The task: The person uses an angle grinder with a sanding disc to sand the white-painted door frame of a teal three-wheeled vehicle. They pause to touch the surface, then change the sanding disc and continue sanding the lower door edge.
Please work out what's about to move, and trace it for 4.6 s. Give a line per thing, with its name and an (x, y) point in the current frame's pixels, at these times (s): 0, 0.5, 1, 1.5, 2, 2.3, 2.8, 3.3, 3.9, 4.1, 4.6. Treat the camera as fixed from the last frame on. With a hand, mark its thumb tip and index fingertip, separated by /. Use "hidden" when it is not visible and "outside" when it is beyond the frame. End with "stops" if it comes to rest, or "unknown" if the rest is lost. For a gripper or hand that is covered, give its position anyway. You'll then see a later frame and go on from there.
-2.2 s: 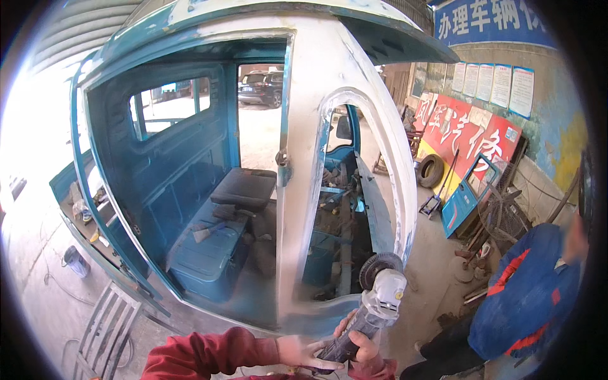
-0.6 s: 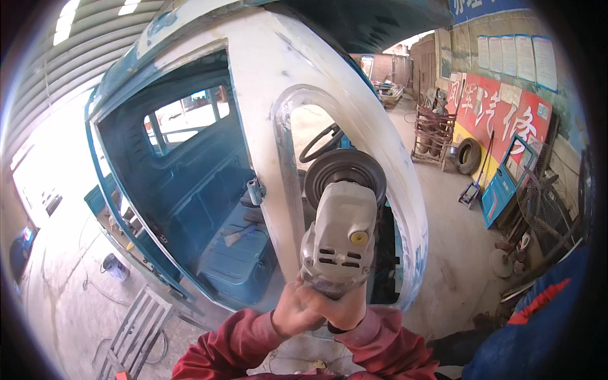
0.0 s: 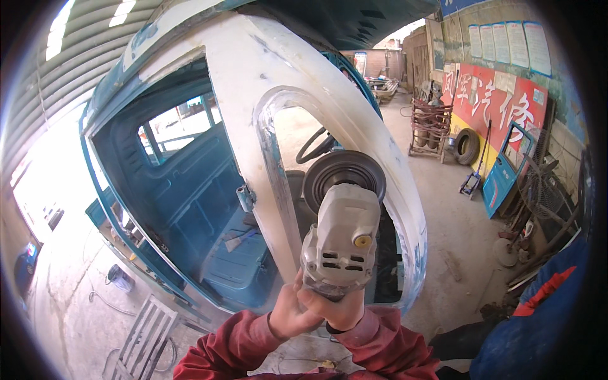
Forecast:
angle grinder with sanding disc: (343, 236) (348, 244) (353, 248) (352, 248) (350, 247) (360, 264) (362, 270) (359, 265) (355, 258) (363, 270) (361, 268)
left hand: (329, 307)/(324, 266) (325, 318)/(316, 274) (325, 320)/(315, 281) (325, 320)/(315, 277) (322, 319)/(311, 278) (327, 330)/(320, 285) (329, 332)/(321, 283) (324, 330)/(319, 283) stops
right hand: (302, 293)/(304, 272) (307, 299)/(322, 257) (309, 302)/(326, 257) (307, 301)/(319, 261) (306, 301)/(319, 258) (317, 313)/(321, 279) (317, 315)/(324, 282) (313, 313)/(323, 278) (308, 307)/(317, 275) (314, 313)/(326, 276) (313, 311)/(324, 272)

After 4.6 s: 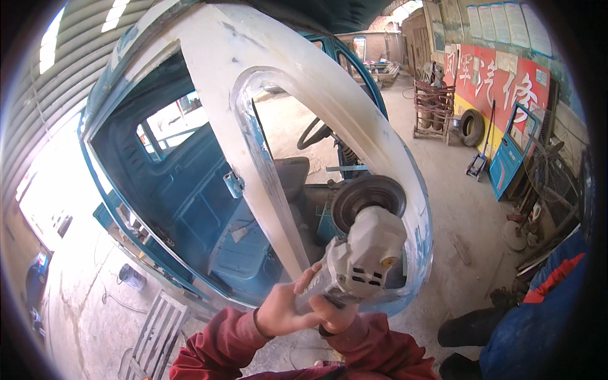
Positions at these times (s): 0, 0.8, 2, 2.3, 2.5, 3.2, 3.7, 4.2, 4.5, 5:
angle grinder with sanding disc: (360, 254) (365, 264) (363, 273) (370, 285) (366, 273) (371, 283) (371, 284) (371, 283) (366, 276) (366, 272)
left hand: (321, 318)/(316, 269) (325, 322)/(322, 273) (326, 327)/(325, 281) (331, 332)/(332, 288) (326, 326)/(325, 278) (330, 332)/(333, 282) (329, 333)/(331, 288) (329, 334)/(329, 289) (327, 330)/(327, 281) (324, 327)/(323, 278)
right hand: (308, 300)/(320, 259) (310, 308)/(325, 265) (318, 314)/(330, 275) (331, 317)/(338, 282) (321, 316)/(334, 275) (325, 319)/(335, 282) (324, 320)/(334, 282) (327, 319)/(336, 284) (321, 317)/(328, 280) (318, 312)/(328, 274)

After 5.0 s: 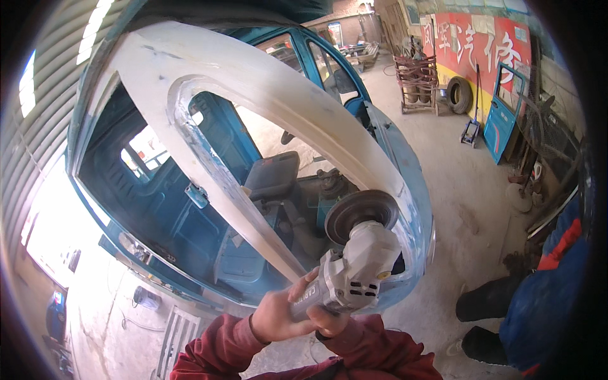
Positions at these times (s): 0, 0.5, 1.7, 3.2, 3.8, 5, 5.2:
angle grinder with sanding disc: (355, 263) (335, 241) (310, 222) (352, 260) (350, 296) (462, 304) (463, 303)
left hand: (319, 326)/(313, 274) (304, 316)/(294, 264) (286, 305)/(275, 247) (313, 324)/(308, 290) (314, 358)/(307, 322) (361, 189)/(329, 132) (373, 205)/(357, 151)
right hand: (307, 312)/(314, 271) (280, 300)/(286, 262) (254, 282)/(258, 250) (304, 304)/(307, 265) (310, 329)/(318, 308) (438, 336)/(443, 311) (442, 335)/(445, 311)

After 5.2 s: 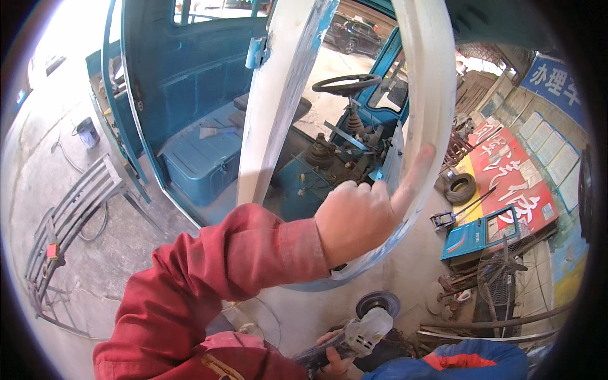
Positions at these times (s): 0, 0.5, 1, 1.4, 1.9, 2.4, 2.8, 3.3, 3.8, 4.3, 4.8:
angle grinder with sanding disc: (361, 334) (360, 344) (351, 352) (353, 353) (316, 333) (229, 299) (233, 285) (236, 294) (288, 319) (289, 307) (283, 319)
left hand: (381, 201)/(415, 153) (367, 247)/(408, 222) (345, 263)/(381, 247) (337, 268)/(373, 258) (244, 305)/(257, 284) (172, 294)/(182, 283) (184, 294)/(194, 281) (175, 247)/(188, 238) (412, 177)/(459, 113) (411, 111)/(451, 50) (382, 247)/(422, 206)
right hand: (328, 348)/(341, 330) (327, 359)/(338, 342) (319, 366)/(332, 346) (321, 363)/(331, 348) (286, 343)/(296, 330) (197, 312)/(207, 305) (199, 300)/(206, 292) (207, 314)/(220, 294) (254, 321)/(265, 302) (258, 315)/(269, 295) (255, 321)/(266, 300)

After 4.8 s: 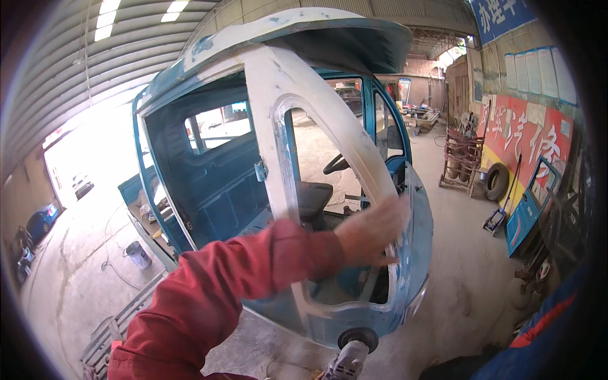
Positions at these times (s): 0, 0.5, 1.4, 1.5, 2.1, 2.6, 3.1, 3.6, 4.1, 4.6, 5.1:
angle grinder with sanding disc: (351, 359) (340, 369) (250, 344) (238, 329) (227, 329) (251, 316) (251, 331) (229, 357) (220, 363) (224, 356) (223, 349)
slatted metal bench: (116, 328) (116, 328) (116, 328) (116, 328) (116, 328) (116, 328) (116, 328) (147, 317) (152, 313) (154, 300) (150, 296)
left hand: (398, 260)/(408, 214) (375, 203)/(393, 167) (224, 329)/(232, 318) (209, 336)/(213, 324) (208, 353)/(211, 343) (193, 345)/(194, 337) (164, 309)/(159, 299) (167, 316)/(162, 312) (159, 313)/(157, 310) (149, 309)/(145, 304) (146, 297)/(142, 289)
right hand: (324, 365)/(332, 348) (310, 379)/(323, 363) (229, 352)/(250, 341) (219, 342)/(239, 331) (211, 344)/(229, 331) (237, 329)/(250, 321) (237, 337)/(250, 338) (214, 362)/(227, 367) (203, 368)/(215, 376) (215, 364)/(219, 366) (207, 357)/(220, 364)

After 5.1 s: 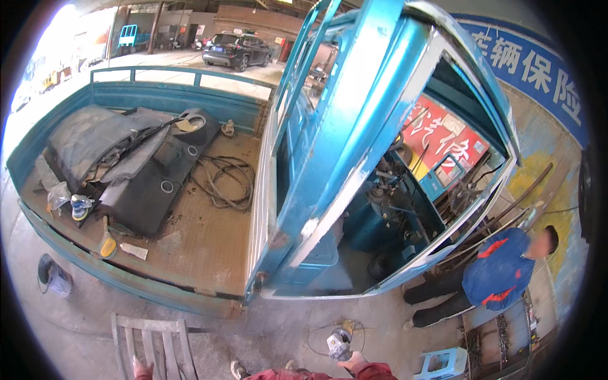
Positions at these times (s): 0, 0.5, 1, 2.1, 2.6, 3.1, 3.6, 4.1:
angle grinder with sanding disc: (339, 346) (348, 344) hidden (368, 328) hidden hidden hidden hidden
slatted metal bench: (155, 359) (159, 379) outside stops
left hand: (150, 364)/(132, 354) (165, 357)/(163, 359) outside (268, 344)/(264, 340) (289, 331)/(284, 314) (346, 231)/(326, 206) (344, 218)/(325, 199) (334, 238)/(316, 225)
right hand: (338, 364)/(347, 359) (343, 354)/(350, 351) (343, 329)/(348, 326) (364, 338)/(367, 337) unknown

